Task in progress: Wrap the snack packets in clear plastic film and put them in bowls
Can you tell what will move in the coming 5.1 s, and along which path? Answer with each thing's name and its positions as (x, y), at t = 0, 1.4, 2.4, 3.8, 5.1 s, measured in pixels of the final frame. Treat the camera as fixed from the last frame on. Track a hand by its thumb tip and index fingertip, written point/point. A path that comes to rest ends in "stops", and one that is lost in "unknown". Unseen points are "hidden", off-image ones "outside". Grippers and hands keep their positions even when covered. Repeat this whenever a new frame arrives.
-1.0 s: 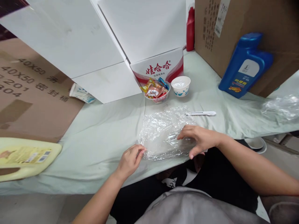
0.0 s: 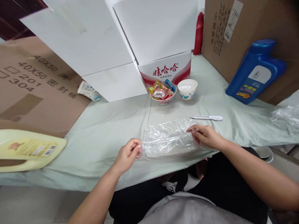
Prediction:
clear plastic film sheet: (168, 137) (172, 133) (171, 133) (172, 132) (163, 132)
left hand: (140, 145)/(140, 147) (149, 134)/(149, 134) (135, 122)/(135, 121) (152, 132)/(150, 126) (137, 146)/(141, 146)
right hand: (191, 131)/(187, 133) (188, 118)/(188, 116) (169, 154)/(164, 137) unknown

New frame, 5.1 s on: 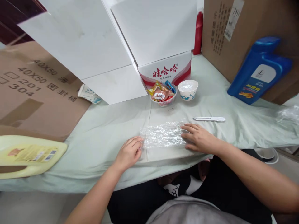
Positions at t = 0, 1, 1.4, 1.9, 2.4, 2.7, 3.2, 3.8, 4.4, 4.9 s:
clear plastic film sheet: (164, 135) (164, 133) (171, 132) (185, 143) (184, 142) (180, 139) (176, 137) (174, 141) (177, 138) (170, 111)
left hand: (138, 150)/(142, 150) (137, 136)/(138, 131) (166, 136)/(167, 129) (185, 171)/(194, 156) (183, 168)/(190, 156) (179, 153)/(183, 151) (176, 148)/(178, 149) (174, 149)/(172, 150) (176, 147)/(176, 147) (163, 119)/(169, 119)
right hand: (185, 146)/(181, 137) (187, 126)/(189, 123) (189, 129)/(190, 130) (191, 125)/(181, 128) (184, 133)/(178, 132) (180, 139)/(176, 137) (178, 152)/(174, 142) (177, 138)/(175, 134) (184, 128)/(182, 126) (179, 137)/(179, 138)

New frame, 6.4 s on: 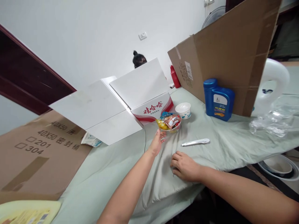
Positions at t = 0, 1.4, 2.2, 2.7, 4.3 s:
clear bowl of snack packets: (170, 123) (188, 103) stops
white paper bowl with blue pattern: (183, 111) (188, 95) (185, 93) stops
white paper bowl with blue pattern: (87, 138) (87, 138) (87, 138) (86, 138) (76, 198)
stack of blue-patterned paper bowls: (94, 140) (94, 140) (94, 140) (93, 140) (91, 199)
bunch of colourful snack packets: hidden hidden (85, 131) (85, 131) (94, 131)
left hand: (157, 129)/(162, 128) (167, 157)/(169, 158) (108, 152)/(106, 149) (93, 141)/(93, 140) (107, 134)/(106, 133)
right hand: (173, 171)/(172, 168) (192, 108)/(191, 103) (141, 161)/(137, 157) (144, 163)/(139, 158) (143, 163)/(137, 157)

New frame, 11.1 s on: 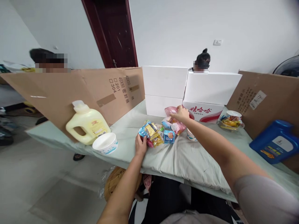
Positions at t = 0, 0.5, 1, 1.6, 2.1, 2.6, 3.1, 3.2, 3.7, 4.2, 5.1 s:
translucent pink plastic bowl: (178, 118) (192, 118) (185, 120) (194, 124) stops
yellow snack packet: hidden hidden hidden hidden (174, 127) (172, 125) (176, 127) (177, 128) (183, 131) (200, 154) (201, 154)
clear plastic film sheet: hidden hidden hidden hidden (173, 124) (171, 123) (175, 126) (176, 126) (182, 129) (198, 152) (200, 153)
left hand: (145, 136)/(141, 132) (144, 137)/(140, 134) (144, 137)/(140, 135) (144, 137)/(141, 135) (144, 137)/(141, 135) (143, 137)/(138, 135) (142, 137)/(139, 135) (142, 137)/(139, 135) (141, 137)/(138, 136) (198, 160)/(198, 152) (195, 156)/(193, 149)
right hand: (170, 114)/(177, 109) (187, 114)/(194, 109) (191, 113)/(195, 114) (199, 120)/(200, 117) (175, 133)/(169, 127) (174, 127)/(170, 122) unknown

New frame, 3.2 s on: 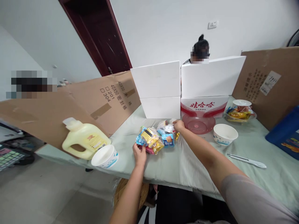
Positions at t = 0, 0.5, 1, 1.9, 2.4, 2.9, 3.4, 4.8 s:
yellow snack packet: (178, 130) (184, 133) (207, 158) (208, 157) (205, 163) (213, 157) stops
clear plastic film sheet: (177, 128) (183, 131) (205, 155) (207, 156) (197, 161) (206, 160) (208, 166) (205, 165)
white utility knife: (248, 161) (248, 161) (248, 161) (248, 161) (265, 165) (265, 165) (265, 165) hidden
left hand: (143, 145)/(139, 142) (141, 145)/(137, 144) (206, 166)/(204, 156) (201, 161)/(199, 152) (192, 156)/(189, 156) (186, 156)/(186, 153) (201, 178)/(203, 180) (198, 188)/(202, 169)

